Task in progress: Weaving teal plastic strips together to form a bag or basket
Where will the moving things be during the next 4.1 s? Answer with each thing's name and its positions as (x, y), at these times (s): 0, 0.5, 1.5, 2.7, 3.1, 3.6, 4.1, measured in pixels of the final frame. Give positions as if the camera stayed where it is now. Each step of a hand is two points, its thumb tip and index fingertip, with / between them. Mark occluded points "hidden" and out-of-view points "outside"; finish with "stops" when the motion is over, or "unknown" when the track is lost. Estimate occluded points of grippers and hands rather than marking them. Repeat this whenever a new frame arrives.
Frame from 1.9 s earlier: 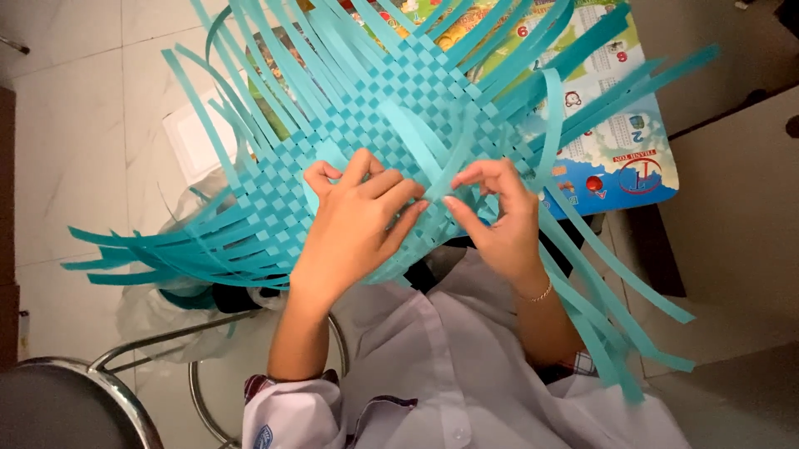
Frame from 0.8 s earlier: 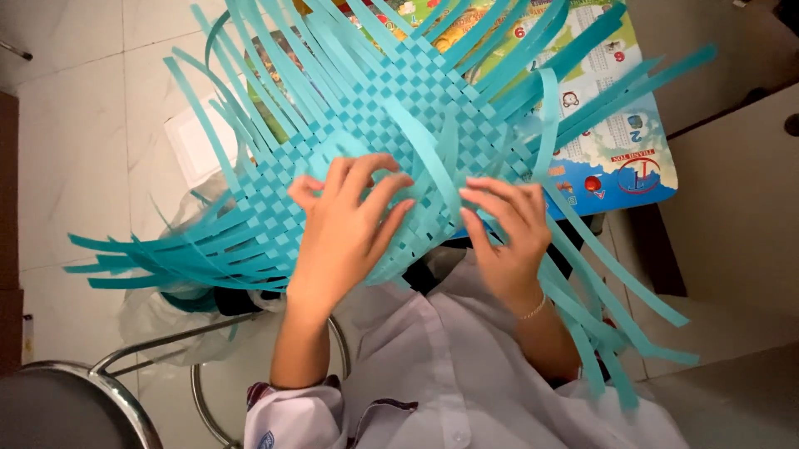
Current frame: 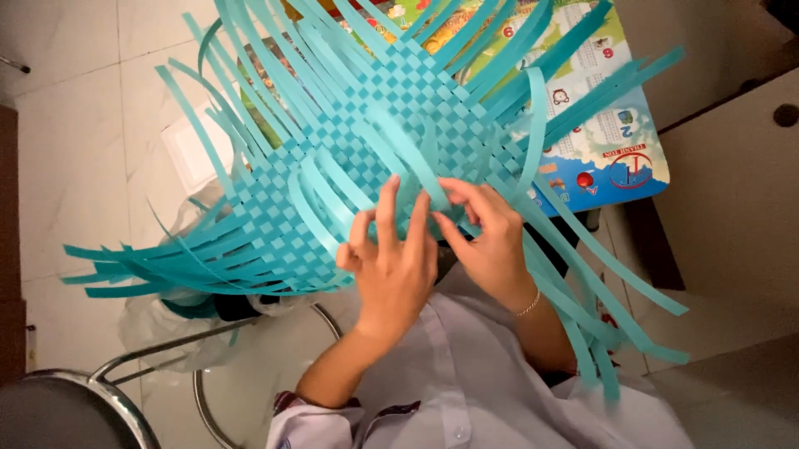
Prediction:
teal woven plastic strip basket: (378, 162) (379, 160) (374, 163) (358, 170) (351, 175) (349, 178) (344, 182)
left hand: (411, 221)/(420, 195) (396, 193)/(409, 171) (307, 285)/(274, 271) (348, 268)/(333, 248) (342, 268)/(340, 271) (301, 286)/(302, 285) (342, 270)/(331, 258)
right hand: (438, 211)/(444, 182) (461, 214)/(477, 191) (432, 245)/(435, 227) (411, 270)/(411, 252) (373, 264)/(354, 250) (387, 245)/(366, 255) (381, 245)/(370, 260)

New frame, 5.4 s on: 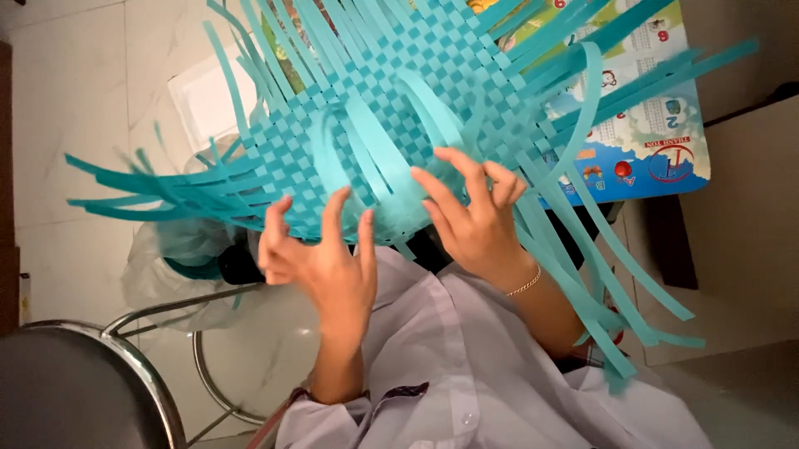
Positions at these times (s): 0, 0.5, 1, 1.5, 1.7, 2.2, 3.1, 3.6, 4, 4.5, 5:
teal woven plastic strip basket: (399, 125) (395, 127) (395, 127) (390, 128) (391, 128) (380, 130) (377, 122) (374, 126) (382, 125) (386, 124) (389, 123)
left hand: (364, 205)/(337, 192) (375, 189)/(362, 190) (351, 206)/(338, 220) (386, 192)/(381, 191) (388, 194)/(387, 198) (340, 245)/(334, 243) (400, 197)/(386, 173) (408, 202)/(388, 171) (428, 197)/(392, 132) (417, 198)/(377, 160) (425, 215)/(392, 173)
right hand: (428, 194)/(409, 171) (421, 182)/(425, 186) (424, 187)/(437, 190) (424, 183)/(436, 189) (428, 184)/(438, 190) (442, 205)/(439, 178) (410, 166)/(409, 117) (447, 187)/(436, 184) (465, 172)/(461, 162) (490, 146)/(491, 135) (469, 144)/(465, 122)

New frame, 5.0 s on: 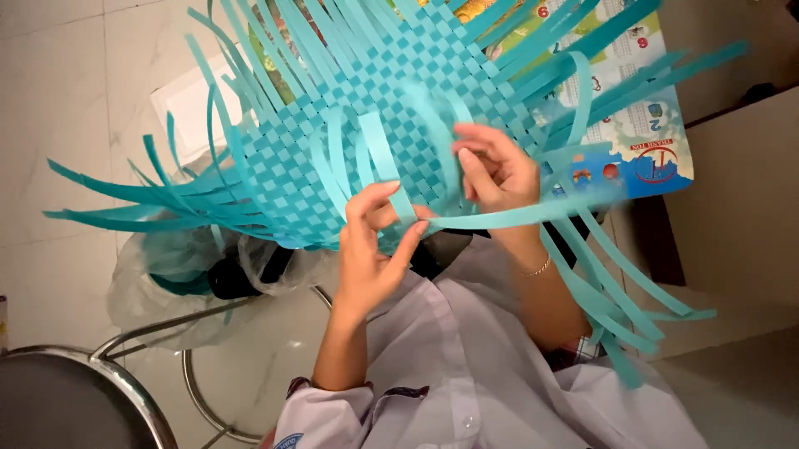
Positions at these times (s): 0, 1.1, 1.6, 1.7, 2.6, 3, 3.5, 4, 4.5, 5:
left hand: (425, 222)/(393, 182) (421, 210)/(395, 150) (409, 210)/(361, 165) (407, 212)/(358, 167) (420, 214)/(374, 156) (416, 202)/(365, 149) (384, 184)/(334, 148) (388, 188)/(365, 149) (386, 209)/(389, 158) (389, 224)/(401, 179)
right hand: (466, 151)/(461, 129) (445, 195)/(452, 165) (459, 173)/(467, 152) (457, 173)/(467, 151) (457, 164)/(462, 142) (445, 191)/(441, 167) (440, 204)/(457, 199) (441, 197)/(449, 183) (445, 186)/(447, 178) (445, 186)/(447, 179)

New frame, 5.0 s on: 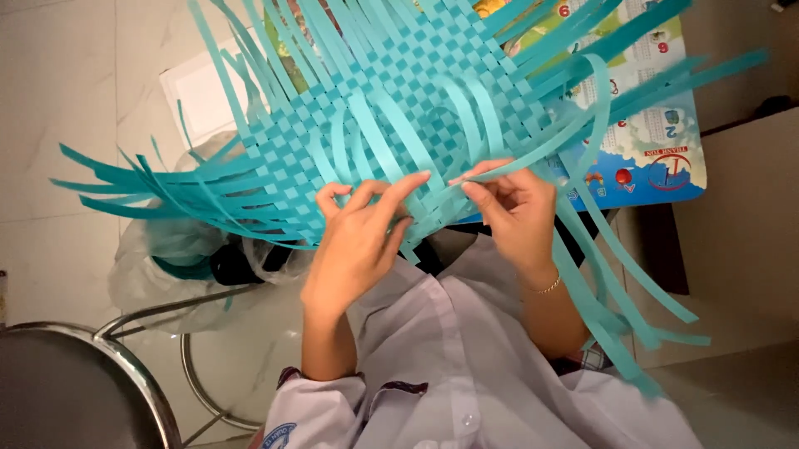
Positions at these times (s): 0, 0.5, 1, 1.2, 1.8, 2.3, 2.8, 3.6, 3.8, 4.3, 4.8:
left hand: (406, 220)/(422, 176) (421, 209)/(419, 163) (425, 216)/(425, 167) (427, 219)/(426, 171) (430, 222)/(432, 175) (424, 216)/(426, 164) (417, 206)/(394, 146) (425, 194)/(378, 151) (430, 201)/(417, 182) (447, 198)/(451, 196) (464, 229)/(467, 245)
right hand: (465, 183)/(467, 176) (467, 203)/(460, 195) (466, 208)/(462, 197) (462, 210)/(441, 201) (472, 220)/(468, 211) (459, 197)/(467, 198) (458, 196)/(465, 198) (499, 193)/(493, 191) (496, 203)/(493, 202) (477, 211)/(474, 201) (462, 215)/(463, 198)

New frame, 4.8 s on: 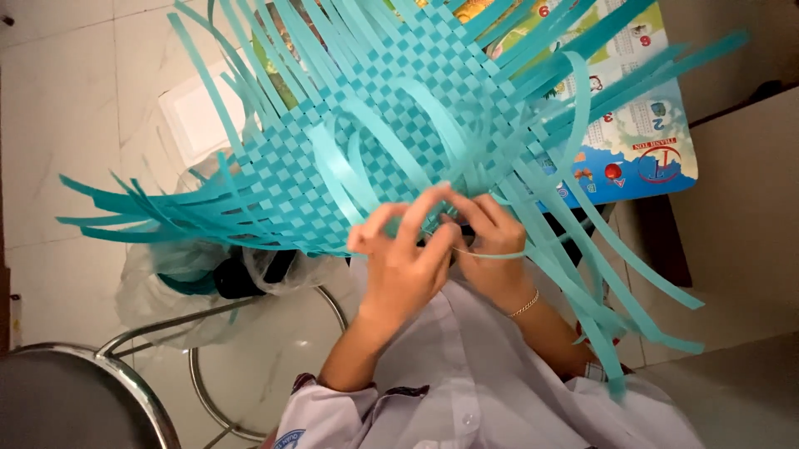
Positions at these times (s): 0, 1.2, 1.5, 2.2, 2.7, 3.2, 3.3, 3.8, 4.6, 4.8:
teal woven plastic strip basket: (385, 137) (382, 140) (384, 136) (395, 68) stops
left hand: (443, 229)/(448, 244) (423, 204)/(418, 206) (421, 238)/(418, 222) unknown
right hand: (444, 215)/(443, 198) (460, 199)/(444, 184) (473, 213)/(462, 196) outside unknown

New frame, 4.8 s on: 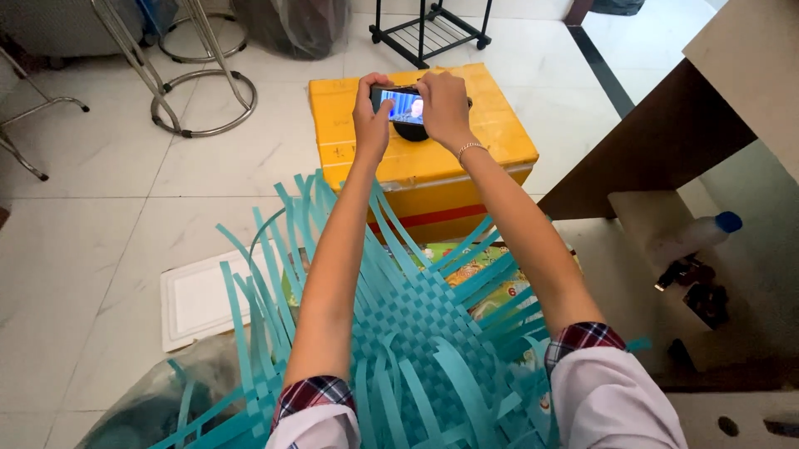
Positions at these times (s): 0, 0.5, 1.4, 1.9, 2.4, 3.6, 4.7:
smartphone on black stand: (412, 106) (411, 119) (412, 125) (413, 117) (415, 112) (429, 96) (419, 86)
left hand: (388, 104)/(384, 81) (391, 105)/(385, 98) (379, 111)/(385, 105) (378, 102)/(384, 96) (378, 96)/(386, 83) (387, 75)/(397, 65) (377, 72)/(368, 49)
right hand: (421, 80)/(420, 91) (422, 97)/(419, 111) (418, 105)/(416, 120) (420, 93)/(426, 113) (417, 84)/(420, 101) (431, 69)/(434, 83) (422, 59)/(420, 69)

